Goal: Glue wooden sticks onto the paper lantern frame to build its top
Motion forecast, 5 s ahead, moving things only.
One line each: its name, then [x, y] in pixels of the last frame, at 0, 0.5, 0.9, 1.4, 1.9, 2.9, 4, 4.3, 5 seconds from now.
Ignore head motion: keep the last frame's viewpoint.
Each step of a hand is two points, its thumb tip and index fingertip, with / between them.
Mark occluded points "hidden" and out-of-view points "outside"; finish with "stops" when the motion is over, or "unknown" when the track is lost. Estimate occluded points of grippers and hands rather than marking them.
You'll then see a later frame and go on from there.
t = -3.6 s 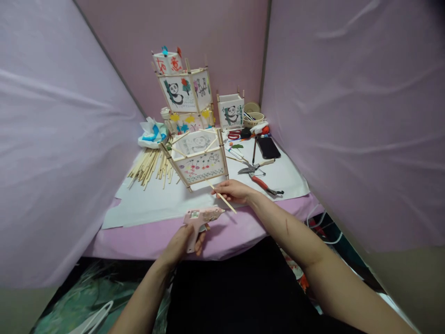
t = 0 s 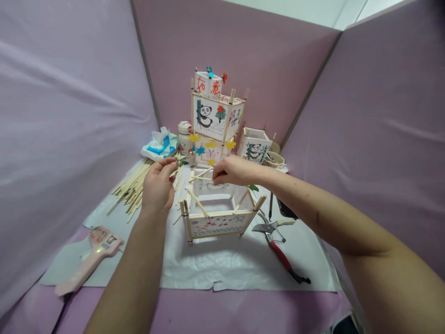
left hand: [178, 164]/[174, 161] [182, 167]/[180, 164] [191, 170]/[189, 164] [193, 172]/[193, 168] [193, 172]/[193, 168] [197, 178]/[188, 189] [198, 183]/[191, 191] stops
right hand: [215, 183]/[216, 186] [214, 185]/[215, 189] [213, 187]/[214, 190] [213, 187]/[213, 190] [212, 187]/[212, 191] [255, 183]/[252, 186] [250, 184]/[247, 190] [251, 183]/[248, 191] [247, 185]/[250, 191]

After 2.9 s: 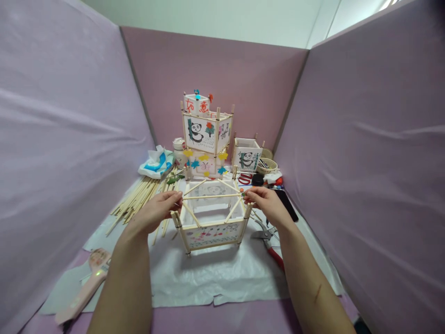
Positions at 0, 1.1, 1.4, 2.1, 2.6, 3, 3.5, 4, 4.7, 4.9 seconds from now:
thin wooden stick: [212, 197] [213, 196] [214, 196] [214, 196] [214, 196] [213, 197] [212, 196] [211, 196] [215, 190] [215, 188]
left hand: [189, 193]/[182, 203] [191, 197]/[186, 205] [191, 197]/[187, 205] [192, 197]/[188, 203] [190, 197]/[184, 203] [192, 196]/[185, 204] [178, 182]/[181, 198] [170, 243]/[170, 233] [189, 258]/[186, 242] [190, 255]/[188, 241]
right hand: [245, 192]/[244, 195] [240, 193]/[240, 199] [241, 193]/[240, 200] [238, 194]/[242, 200] [237, 195]/[242, 199] [236, 195]/[242, 199] [249, 184]/[243, 195] [255, 232]/[248, 230] [245, 247]/[242, 243] [244, 246]/[240, 243]

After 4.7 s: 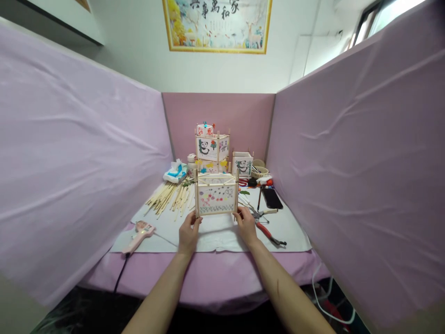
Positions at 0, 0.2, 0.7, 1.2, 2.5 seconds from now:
left hand: [200, 218]/[198, 211] [201, 219]/[199, 213] [200, 222]/[198, 224] [199, 221]/[199, 225] [194, 222]/[194, 216]

